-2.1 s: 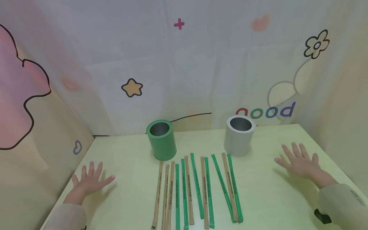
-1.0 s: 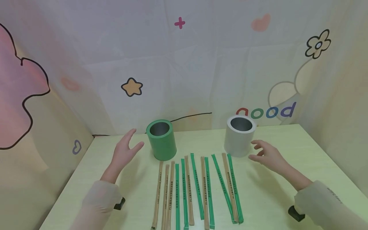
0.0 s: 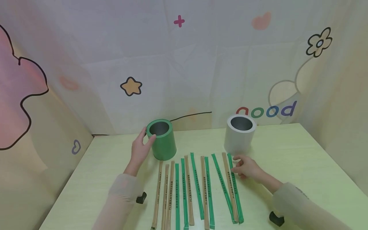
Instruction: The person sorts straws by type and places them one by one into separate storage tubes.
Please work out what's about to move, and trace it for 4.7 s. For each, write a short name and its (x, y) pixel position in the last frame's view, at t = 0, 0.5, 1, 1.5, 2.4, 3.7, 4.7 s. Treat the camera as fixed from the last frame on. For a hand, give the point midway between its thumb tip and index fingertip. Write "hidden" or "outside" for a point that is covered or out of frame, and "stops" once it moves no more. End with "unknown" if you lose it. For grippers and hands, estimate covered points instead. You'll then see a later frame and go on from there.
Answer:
green paper-wrapped straw: (235, 188) (235, 188) (235, 188) (235, 188) (242, 188) (224, 147) (187, 97)
right hand: (231, 161) (230, 161) (230, 161) (229, 161) (232, 160) (221, 125) (193, 87)

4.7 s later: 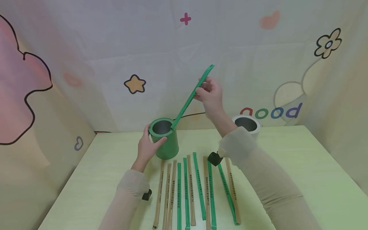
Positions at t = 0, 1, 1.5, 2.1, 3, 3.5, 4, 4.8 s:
green paper-wrapped straw: (192, 96) (177, 113) (171, 122) (164, 117) stops
right hand: (198, 87) (181, 108) (175, 118) (187, 133) (213, 150) (216, 158) (214, 162) (216, 162)

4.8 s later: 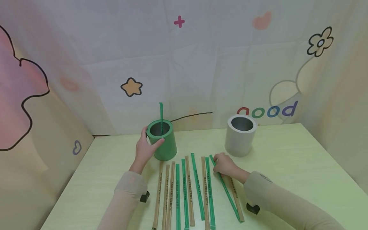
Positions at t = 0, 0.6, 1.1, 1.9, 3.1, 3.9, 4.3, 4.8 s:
green paper-wrapped straw: (225, 188) (223, 182) (212, 166) (195, 121) (180, 114) (167, 126) (172, 123) (172, 123)
right hand: (214, 162) (212, 154) (207, 137) (202, 101) (189, 107) (178, 118) (180, 123) (183, 129)

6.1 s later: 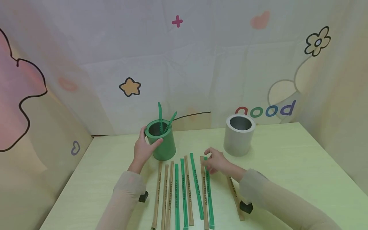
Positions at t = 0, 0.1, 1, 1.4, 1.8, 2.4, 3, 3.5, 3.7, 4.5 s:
green paper-wrapped straw: (209, 193) (209, 193) (209, 193) (212, 193) (214, 192) (215, 191) (212, 182) (207, 158) (201, 146) (191, 107)
right hand: (203, 156) (204, 158) (206, 167) (206, 167) (208, 165) (209, 164) (206, 157) (204, 140) (203, 132) (196, 103)

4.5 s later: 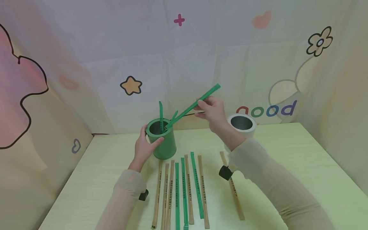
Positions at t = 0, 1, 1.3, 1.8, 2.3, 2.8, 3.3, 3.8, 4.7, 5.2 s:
green paper-wrapped straw: (193, 107) (179, 117) (174, 121) (168, 126) stops
right hand: (198, 102) (183, 116) (178, 120) (181, 129) (187, 140) (190, 148) (191, 156) (190, 163) (194, 170) (197, 168)

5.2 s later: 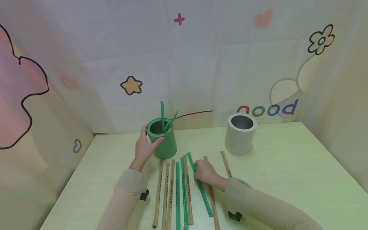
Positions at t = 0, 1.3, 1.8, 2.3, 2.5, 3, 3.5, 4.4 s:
green paper-wrapped straw: (200, 185) (200, 168) (194, 148) (191, 126) (191, 120) (192, 111) (189, 109) (174, 116)
right hand: (197, 168) (197, 154) (194, 135) (193, 120) (193, 116) (194, 109) (191, 108) (174, 120)

